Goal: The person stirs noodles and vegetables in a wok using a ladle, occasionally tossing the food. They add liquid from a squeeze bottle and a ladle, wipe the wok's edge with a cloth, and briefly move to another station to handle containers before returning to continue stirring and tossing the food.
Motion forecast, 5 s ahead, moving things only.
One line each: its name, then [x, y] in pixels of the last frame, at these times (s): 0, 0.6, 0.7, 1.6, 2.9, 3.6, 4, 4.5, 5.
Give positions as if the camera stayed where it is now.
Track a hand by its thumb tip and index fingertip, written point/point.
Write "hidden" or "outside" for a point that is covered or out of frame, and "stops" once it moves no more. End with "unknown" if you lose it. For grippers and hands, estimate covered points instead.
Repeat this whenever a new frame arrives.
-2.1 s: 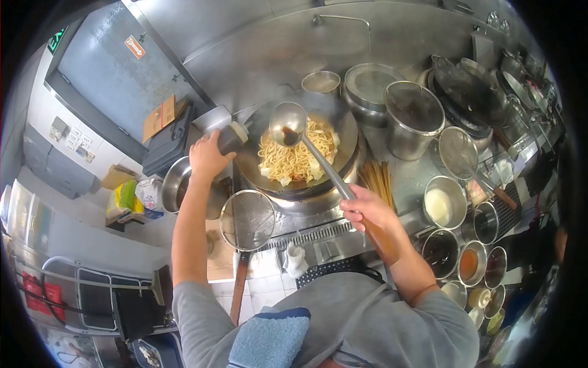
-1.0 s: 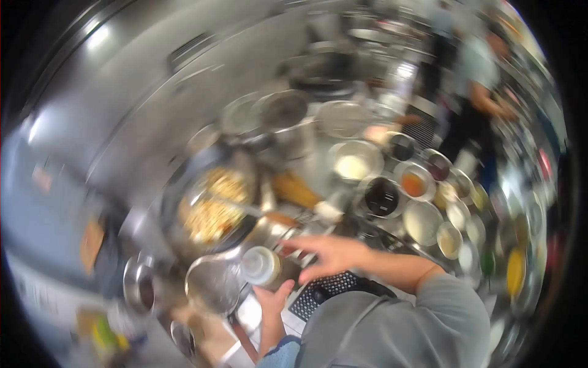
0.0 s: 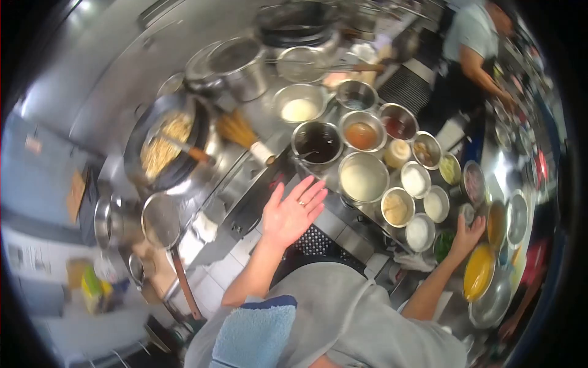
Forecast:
steel ladle with wooden handle: [179, 144] [179, 144] [167, 143] [170, 124] [179, 148] [186, 149] [180, 154] [179, 153] [187, 147]
noodles and vegetables: [166, 144] [166, 144] [166, 144] [157, 155] [156, 143] [151, 145] [144, 142] [147, 144] [154, 145]
bunched white cloth: [204, 227] [204, 227] [204, 227] [156, 184] [179, 181] [162, 179] [169, 188] [167, 184] [169, 176]
left hand: [281, 184]/[312, 177] [205, 214]/[213, 198] [203, 213]/[191, 202] [148, 181]/[157, 173] [178, 177]/[181, 174] [161, 172]/[163, 170] [173, 184]/[174, 181] [165, 179]/[167, 176] [170, 173]/[174, 169]
right hand: [462, 213]/[480, 212] [171, 151]/[163, 133] [187, 153]/[177, 139] [208, 125]/[188, 110] [200, 161]/[187, 141] [212, 157]/[194, 143] [203, 163]/[190, 149] [206, 166]/[187, 150] [210, 154]/[191, 141]

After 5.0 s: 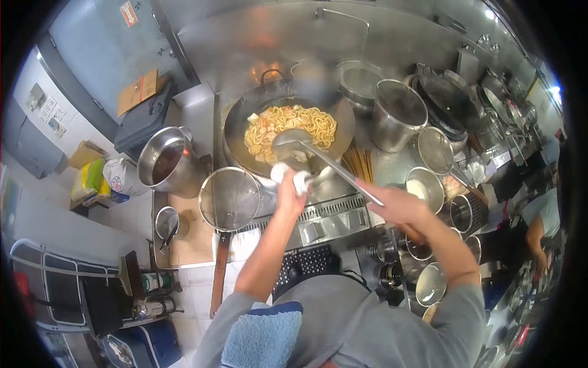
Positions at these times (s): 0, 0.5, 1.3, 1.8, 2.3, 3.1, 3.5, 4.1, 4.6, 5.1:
steel ladle with wooden handle: [347, 177] [354, 185] [322, 159] [322, 128] [332, 142] [362, 151] [347, 135] [334, 137] [337, 131] [329, 144]
bunched white cloth: [290, 177] [284, 169] [269, 255] [277, 242] [278, 244] [280, 239] [277, 248] [278, 253] [273, 248] [271, 244]
left hand: [293, 175]/[298, 173] [286, 161]/[290, 161] [262, 244]/[273, 237] [269, 232]/[276, 223] [271, 233]/[283, 231] [281, 231]/[294, 229] [272, 238]/[283, 237] [276, 243]/[284, 242] [276, 239]/[275, 235] [278, 239]/[276, 233]
right hand: [373, 208]/[359, 178] [381, 235]/[376, 201] [319, 179]/[321, 161] [321, 142]/[319, 129] [374, 162]/[353, 142] [395, 181]/[383, 154] [353, 164]/[358, 143] [333, 158]/[339, 140] [336, 152]/[343, 135] [330, 169]/[333, 151]

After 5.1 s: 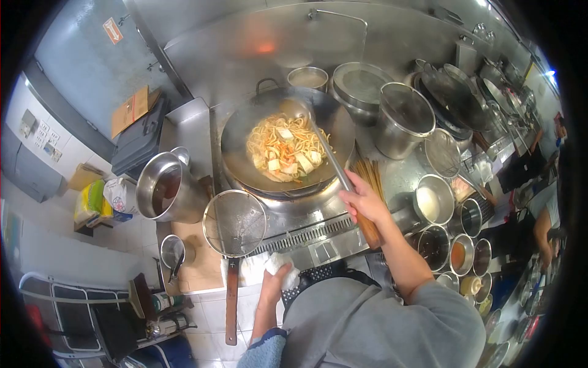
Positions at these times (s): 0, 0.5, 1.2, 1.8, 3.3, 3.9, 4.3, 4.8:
steel ladle with wooden handle: [337, 166] [325, 141] [346, 142] [339, 157] [325, 160] [337, 157] [306, 220] [327, 179]
bunched white cloth: [282, 270] [285, 271] [280, 277] [246, 284] [251, 328] [256, 333] [253, 335] [241, 320]
left hand: [288, 265]/[286, 259] [291, 268]/[288, 262] [286, 274]/[284, 267] [248, 281]/[248, 272] [257, 331]/[250, 316] [262, 334]/[255, 320] [255, 336]/[249, 319] [241, 321]/[243, 310]
right hand: [340, 194]/[341, 172] [327, 165]/[330, 146] [358, 178]/[357, 150] [355, 186]/[348, 164] [356, 169]/[340, 172] [372, 179]/[355, 167] [362, 258]/[340, 228] [361, 218]/[346, 197]

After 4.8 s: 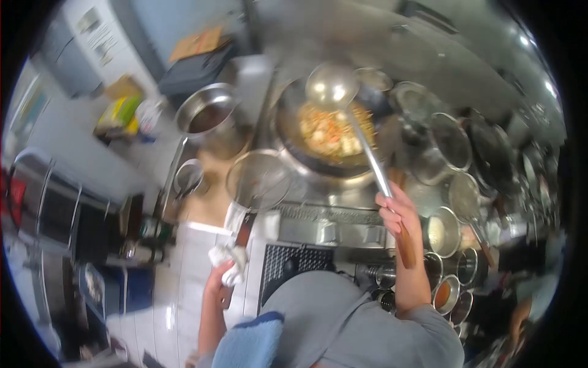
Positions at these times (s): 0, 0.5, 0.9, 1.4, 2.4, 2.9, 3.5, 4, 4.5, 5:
steel ladle with wooden handle: [371, 156] [384, 137] [373, 151] [381, 149] [381, 159] [392, 201] [377, 192] [384, 202] [390, 188] [404, 163]
bunched white cloth: [229, 263] [228, 254] [221, 242] [237, 235] [326, 167] [333, 173] [331, 170] [327, 170] [329, 162] [306, 200]
left hand: [230, 263]/[234, 255] [228, 248]/[237, 247] [218, 235]/[225, 231] [229, 228]/[242, 221] [326, 152]/[336, 160] [338, 163]/[341, 162] [335, 165]/[339, 164] [332, 165]/[335, 164] [333, 156]/[336, 155] [310, 193]/[312, 194]
right hand: [388, 200]/[380, 179] [384, 157]/[382, 149] [383, 155]/[370, 152] [388, 156]/[377, 154] [405, 206]/[399, 172] [408, 236]/[405, 203] [387, 226]/[387, 194] [397, 246]/[399, 213] [381, 234]/[394, 212] [401, 196]/[407, 176]

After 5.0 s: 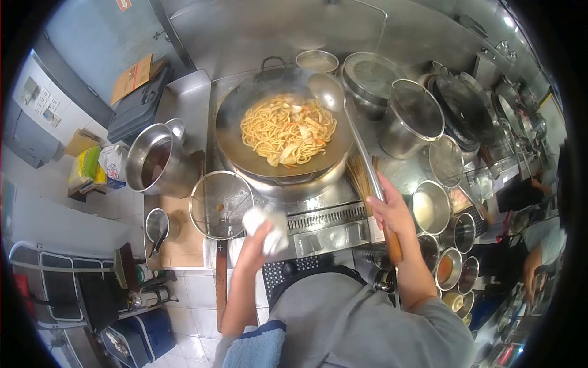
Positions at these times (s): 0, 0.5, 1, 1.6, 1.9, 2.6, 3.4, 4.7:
steel ladle with wooden handle: [366, 159] [366, 155] [359, 159] [361, 178] [372, 168] [393, 183] [341, 187] [348, 182]
large black wok: [285, 122] [285, 122] [285, 122] [285, 122] [285, 122] [284, 121] [288, 140] [286, 123]
noodles and vegetables: [288, 130] [288, 130] [288, 130] [288, 130] [288, 130] [288, 130] [283, 111] [286, 130]
bunched white cloth: [267, 228] [261, 308] [253, 312] [255, 313] [258, 314] [277, 188] [293, 213] [274, 203]
left hand: [268, 221]/[273, 217] [269, 307]/[263, 303] [261, 306]/[259, 308] [263, 310]/[262, 311] [262, 311]/[261, 312] [277, 174]/[287, 175] [296, 208]/[298, 201] [271, 190]/[284, 188]
right hand: [369, 199]/[373, 172] [372, 191]/[375, 168] [362, 201]/[367, 175] [365, 215]/[369, 190] [381, 213]/[385, 182] [426, 226]/[413, 190] [355, 225]/[354, 192] [347, 228]/[358, 201]

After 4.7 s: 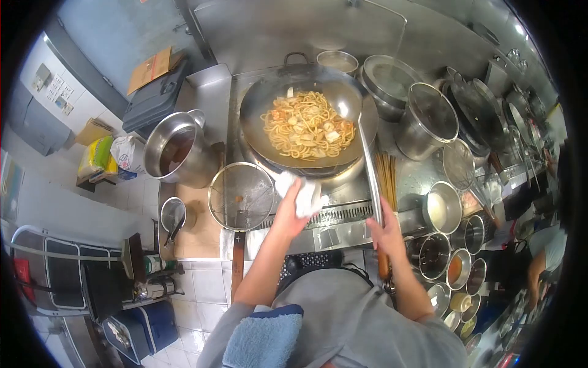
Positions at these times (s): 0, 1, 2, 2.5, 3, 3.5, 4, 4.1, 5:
steel ladle with wooden handle: [371, 177] [373, 146] [383, 167] [393, 163] [383, 155] [383, 159] [389, 163] [387, 160] [348, 131]
bunched white cloth: [300, 194] [275, 250] [277, 250] [276, 256] [279, 253] [276, 257] [277, 252] [279, 253] [283, 254]
left hand: [298, 181]/[310, 180] [280, 248]/[280, 239] [282, 249]/[283, 241] [282, 253]/[281, 245] [285, 251]/[287, 245] [280, 254]/[281, 245] [286, 251]/[282, 242] [287, 252]/[284, 243] [290, 250]/[292, 243]
right hand: [369, 221]/[379, 196] [372, 173]/[376, 152] [387, 191]/[384, 171] [390, 201]/[396, 179] [381, 188]/[387, 166] [392, 181]/[384, 167] [391, 188]/[389, 169] [391, 192]/[389, 171] [351, 156]/[351, 133]

